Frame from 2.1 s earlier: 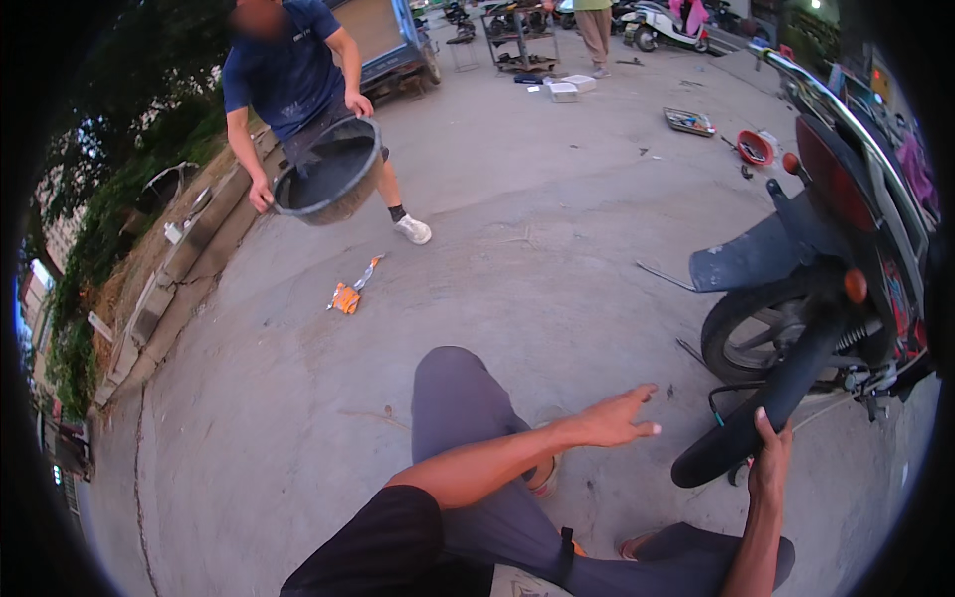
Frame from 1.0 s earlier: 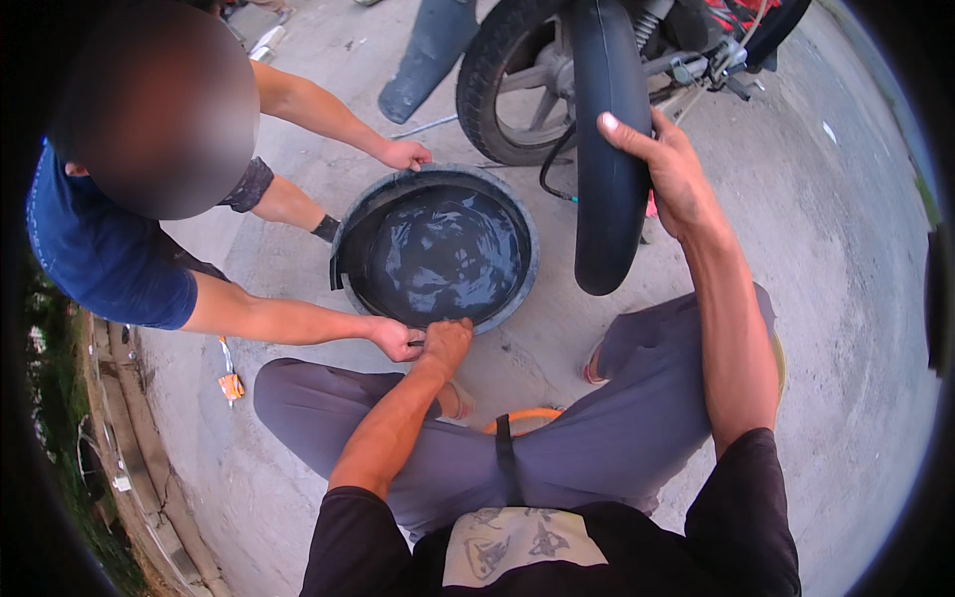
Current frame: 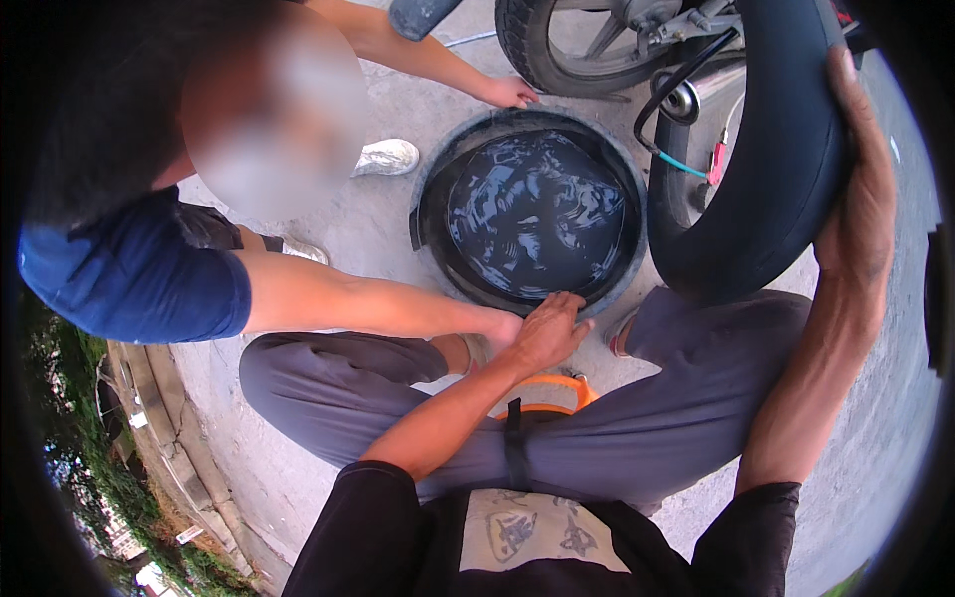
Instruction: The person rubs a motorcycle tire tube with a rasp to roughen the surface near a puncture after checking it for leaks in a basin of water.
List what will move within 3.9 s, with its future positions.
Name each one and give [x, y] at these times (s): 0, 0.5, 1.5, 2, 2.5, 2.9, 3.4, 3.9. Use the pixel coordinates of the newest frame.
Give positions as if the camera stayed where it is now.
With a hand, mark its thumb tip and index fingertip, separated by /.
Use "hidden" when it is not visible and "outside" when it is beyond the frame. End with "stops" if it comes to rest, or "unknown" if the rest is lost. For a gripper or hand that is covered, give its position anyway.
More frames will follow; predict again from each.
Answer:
black rubber inner tube: [776, 164] [814, 177] [785, 12] [525, 70] [494, 85] [464, 88] [475, 130] [506, 139]
black plastic water basin: [530, 213] [533, 215] [652, 225] [634, 203] [565, 196] [575, 200] [603, 198] [601, 204]
left hand: [586, 323]/[577, 301] [536, 334]/[545, 309] [641, 280]/[628, 268] [577, 275]/[569, 241] [477, 234]/[470, 227] [492, 245]/[485, 240] [510, 233]/[505, 229] [486, 139]/[418, 88]

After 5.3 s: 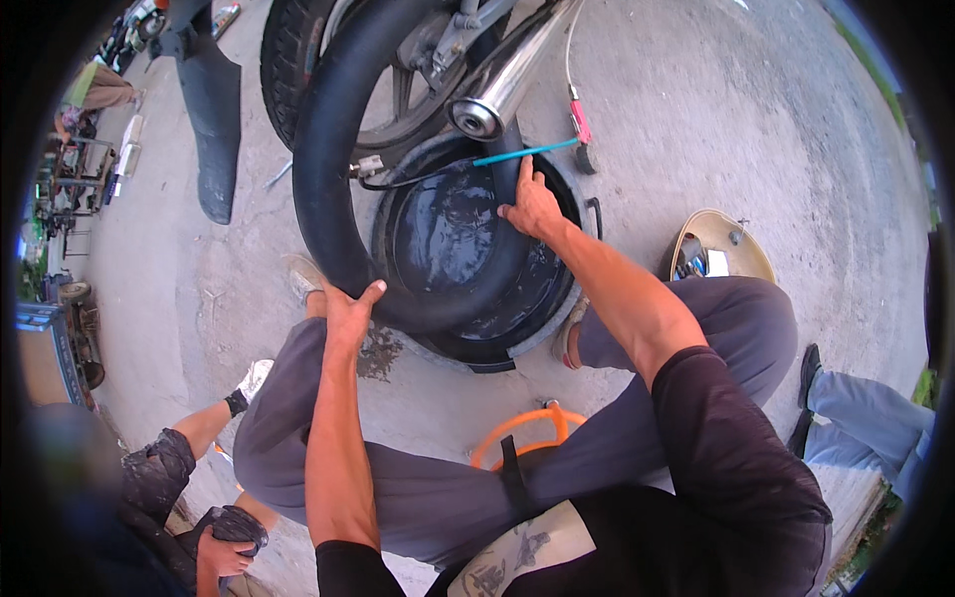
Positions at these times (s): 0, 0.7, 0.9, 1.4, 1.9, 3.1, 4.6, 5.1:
black rubber inner tube: [373, 291] [395, 280] [393, 283] [384, 274] [378, 273] [367, 275] [349, 307] [350, 318]
left hand: [385, 286]/[341, 262] [407, 290]/[350, 274] [405, 289]/[349, 275] [407, 286]/[350, 281] [406, 287]/[345, 283] [405, 291]/[336, 289] [443, 324]/[429, 289] [442, 345]/[427, 303]
right hand: [502, 212]/[535, 154] [516, 222]/[537, 156] [512, 220]/[537, 157] [509, 217]/[535, 161] [511, 214]/[533, 158] [507, 215]/[531, 159] [488, 214]/[524, 168] [492, 229]/[507, 244]

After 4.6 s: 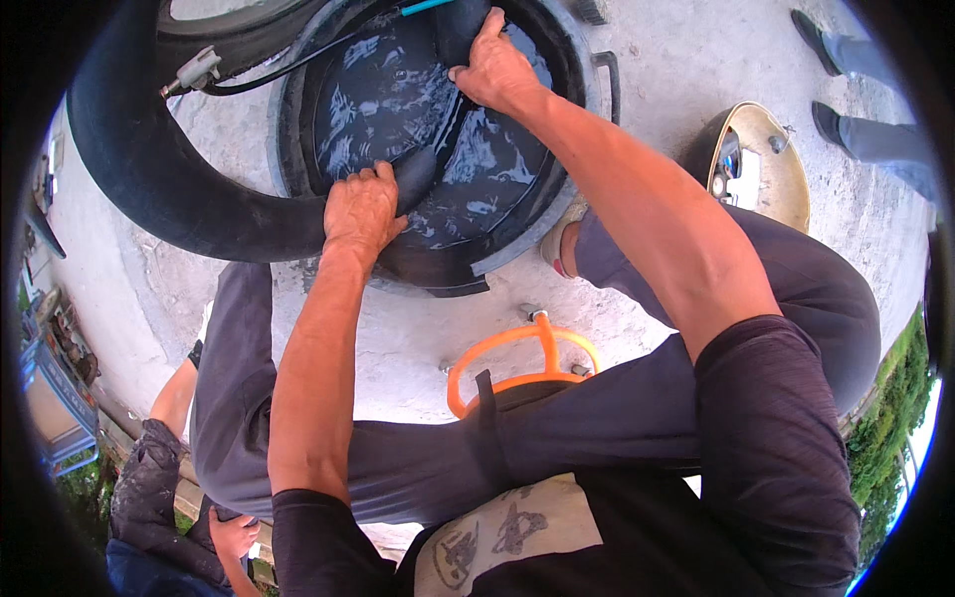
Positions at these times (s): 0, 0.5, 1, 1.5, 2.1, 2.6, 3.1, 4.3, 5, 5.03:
black rubber inner tube: [276, 227] [271, 251] [293, 276] [294, 267] [306, 201] [310, 180] [309, 176] stops
left hand: [400, 221]/[377, 180] [394, 262]/[371, 206] [477, 280]/[456, 222] [501, 242]/[475, 128] [431, 207]/[425, 139] [417, 186]/[418, 128] [417, 180]/[415, 128] stops
right hand: [452, 75]/[504, 15] [454, 97]/[480, 114] [569, 61]/[521, 90] [572, 52]/[531, 63] [485, 96]/[500, 91] [470, 105]/[509, 94] stops

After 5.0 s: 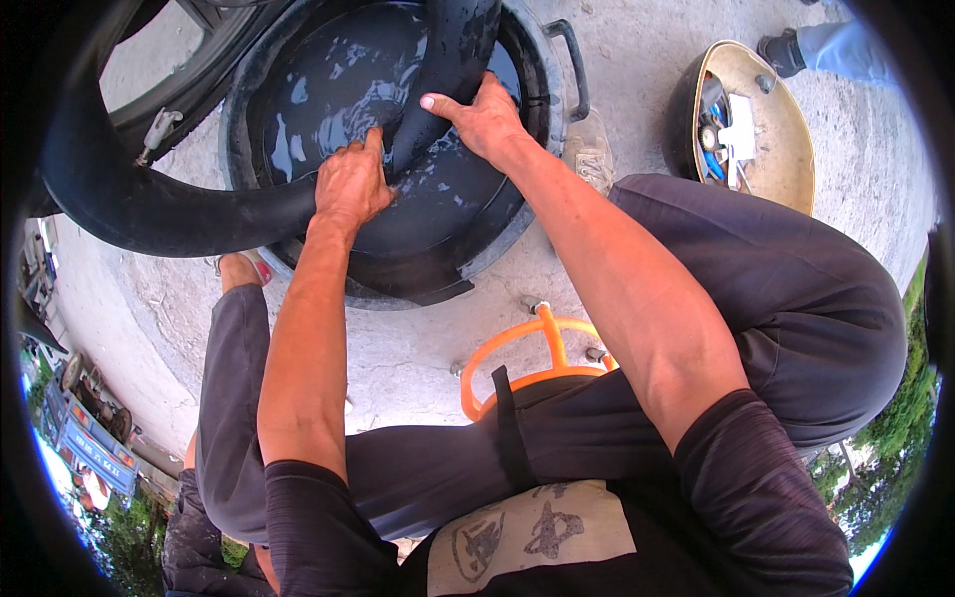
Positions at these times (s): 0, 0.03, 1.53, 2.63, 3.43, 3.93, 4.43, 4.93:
black rubber inner tube: [276, 212] [276, 212] [283, 247] [283, 378] [242, 357] [253, 365] [258, 365] [261, 357]
left hand: [386, 187]/[373, 134] [385, 188]/[373, 137] [418, 227]/[394, 164] [511, 317]/[436, 177] [484, 335]/[448, 212] [488, 355]/[441, 213] [488, 347]/[442, 212] [488, 336]/[449, 202]
right hand: [421, 106]/[471, 82] [421, 106]/[472, 82] [435, 92]/[469, 89] outside [239, 243]/[153, 74] outside outside [584, 334]/[642, 230]

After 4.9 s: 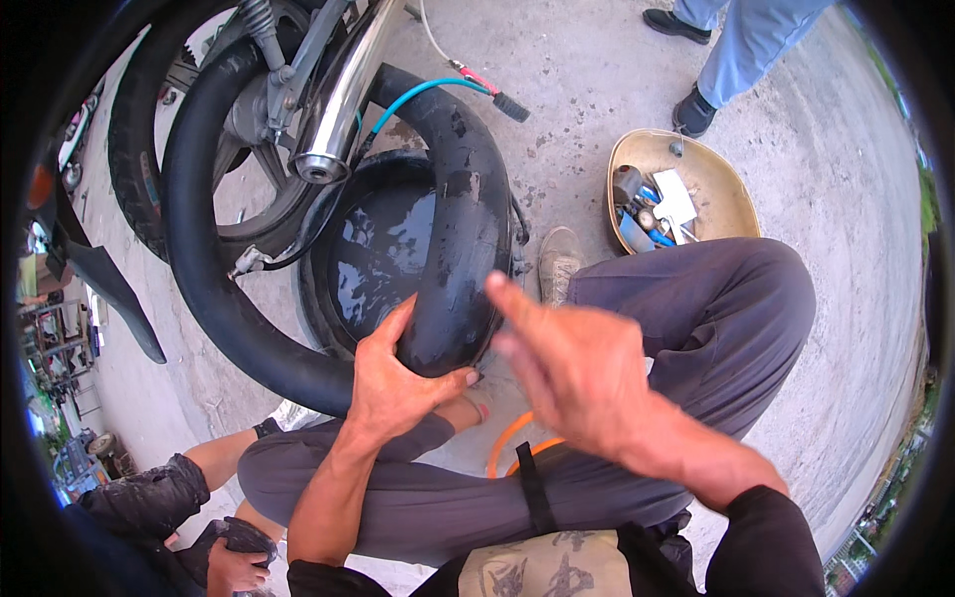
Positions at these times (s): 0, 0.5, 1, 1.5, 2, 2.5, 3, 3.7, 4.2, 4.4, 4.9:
black rubber inner tube: [328, 385] [330, 380] [328, 378] [327, 379] [329, 381] [319, 395] [304, 414] [302, 405] [313, 411] [316, 415] [325, 414]
left hand: [470, 374]/[438, 299] [462, 374]/[433, 302] [462, 374]/[431, 302] [465, 371]/[432, 302] [457, 364]/[424, 299] [461, 393]/[425, 311] [376, 325]/[370, 292] [357, 231]/[361, 191] [393, 315]/[384, 296] [469, 372]/[398, 312] [471, 376]/[422, 339]
right hand: [507, 341]/[497, 268] [482, 379]/[475, 304] [476, 378]/[474, 303] [482, 373]/[479, 304] [490, 338]/[499, 279] [481, 172]/[433, 207] [431, 207]/[431, 205] [439, 208]/[443, 202] [445, 206]/[443, 207] [443, 210]/[444, 212] [395, 316]/[431, 201]

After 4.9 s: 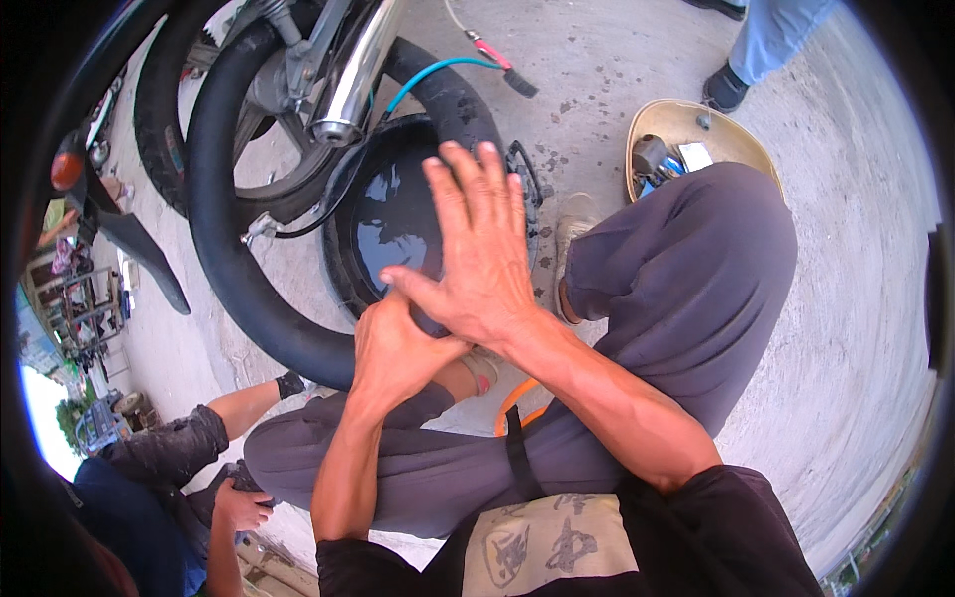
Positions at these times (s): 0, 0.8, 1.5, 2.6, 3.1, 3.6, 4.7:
black rubber inner tube: [331, 358] [332, 351] [344, 324] [348, 298] stops
left hand: [473, 331]/[431, 292] [469, 330]/[419, 277] [463, 284]/[429, 262] [453, 273]/[428, 248] [454, 274]/[428, 250] [453, 272]/[427, 252] [447, 270]/[422, 249]
right hand: [402, 268]/[438, 158] [452, 178]/[494, 164] [448, 207]/[474, 195] [452, 221]/[494, 200] [450, 222]/[491, 200] [448, 223]/[489, 201] [442, 217]/[490, 200]

